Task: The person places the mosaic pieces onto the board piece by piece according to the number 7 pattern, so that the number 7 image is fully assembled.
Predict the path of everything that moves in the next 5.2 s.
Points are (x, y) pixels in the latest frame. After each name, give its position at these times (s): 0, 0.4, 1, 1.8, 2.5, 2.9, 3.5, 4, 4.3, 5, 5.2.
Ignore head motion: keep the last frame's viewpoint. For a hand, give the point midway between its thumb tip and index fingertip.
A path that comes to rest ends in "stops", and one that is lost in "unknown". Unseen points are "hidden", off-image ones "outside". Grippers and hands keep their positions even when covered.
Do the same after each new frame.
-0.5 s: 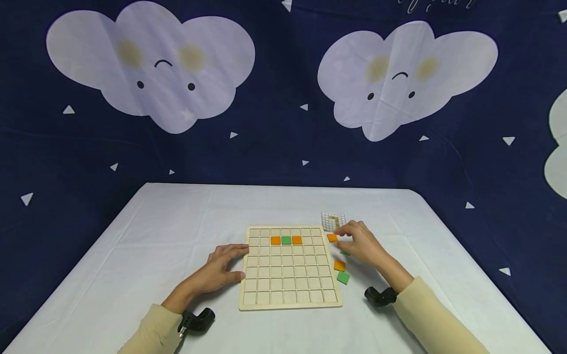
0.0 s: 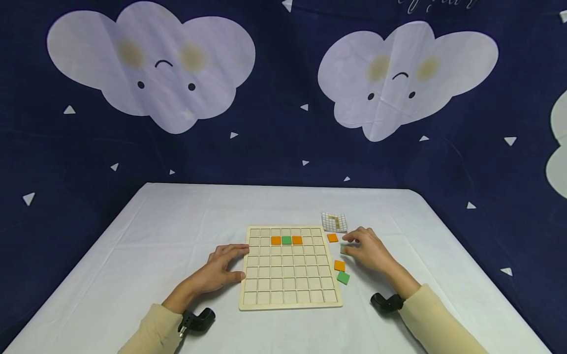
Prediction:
green square mosaic tile: (345, 250) (345, 250) (345, 250) (345, 250) (338, 246) (330, 244) (315, 243) (306, 243) (301, 244) (297, 246) (297, 248)
right hand: (343, 245) (347, 248) (348, 250) (348, 250) (341, 246) (333, 246) (318, 245) (308, 245) (304, 245) (298, 247) (298, 248)

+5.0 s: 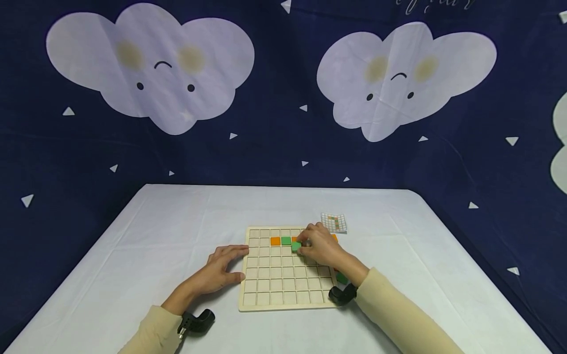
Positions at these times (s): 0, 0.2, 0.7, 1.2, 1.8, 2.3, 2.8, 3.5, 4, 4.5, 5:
right hand: (297, 248) (298, 248) (299, 250) (299, 251) (299, 250) (306, 241) (318, 237) (331, 237) (333, 239) stops

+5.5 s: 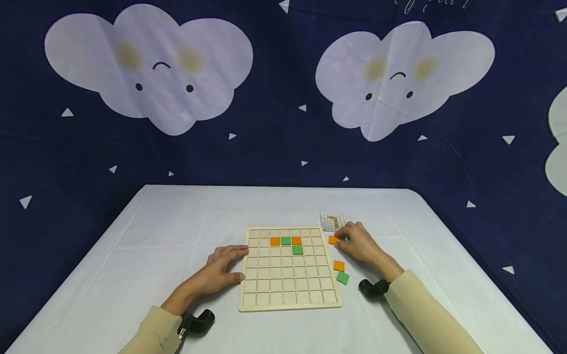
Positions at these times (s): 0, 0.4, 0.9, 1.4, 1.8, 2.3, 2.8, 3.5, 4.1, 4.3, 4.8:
orange square mosaic tile: (333, 240) (332, 239) (325, 241) (317, 244) (310, 249) (303, 254) (299, 256) stops
right hand: (337, 241) (335, 240) (329, 241) (320, 245) (315, 250) (307, 255) (302, 257) (301, 261) (301, 261) (301, 259) (307, 255)

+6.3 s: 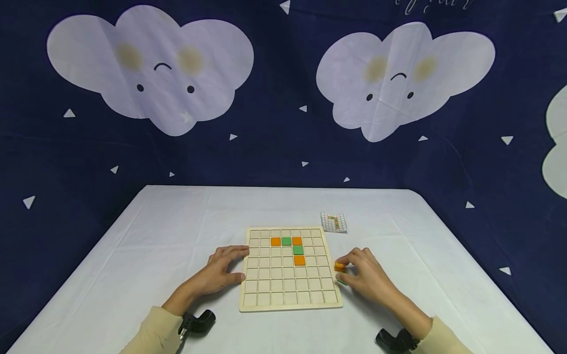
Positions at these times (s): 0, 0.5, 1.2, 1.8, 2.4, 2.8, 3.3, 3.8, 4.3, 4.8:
green square mosaic tile: (343, 280) (343, 280) (343, 278) (344, 277) (343, 275) (338, 271) (328, 264) (313, 263) (305, 266) (301, 269)
right hand: (338, 271) (343, 279) (347, 281) (348, 280) (347, 278) (342, 273) (333, 266) (318, 265) (310, 268) (305, 271)

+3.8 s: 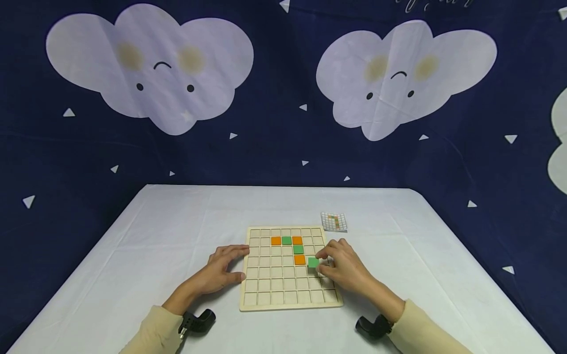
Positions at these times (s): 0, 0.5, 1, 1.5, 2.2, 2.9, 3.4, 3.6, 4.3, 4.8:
green square mosaic tile: (313, 263) (305, 266) (301, 268) stops
right hand: (318, 265) (310, 267) (305, 270) (304, 272) (304, 271) (316, 262) (327, 261) (331, 260) (339, 265) (343, 267)

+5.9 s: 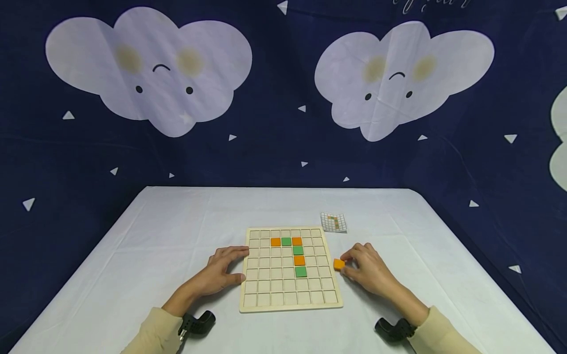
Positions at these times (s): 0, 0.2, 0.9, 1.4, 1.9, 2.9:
orange square mosaic tile: (339, 265) (338, 263) (326, 265) (314, 272) (306, 279) hidden
right hand: (343, 266) (342, 266) (331, 267) (318, 274) (310, 281) unknown

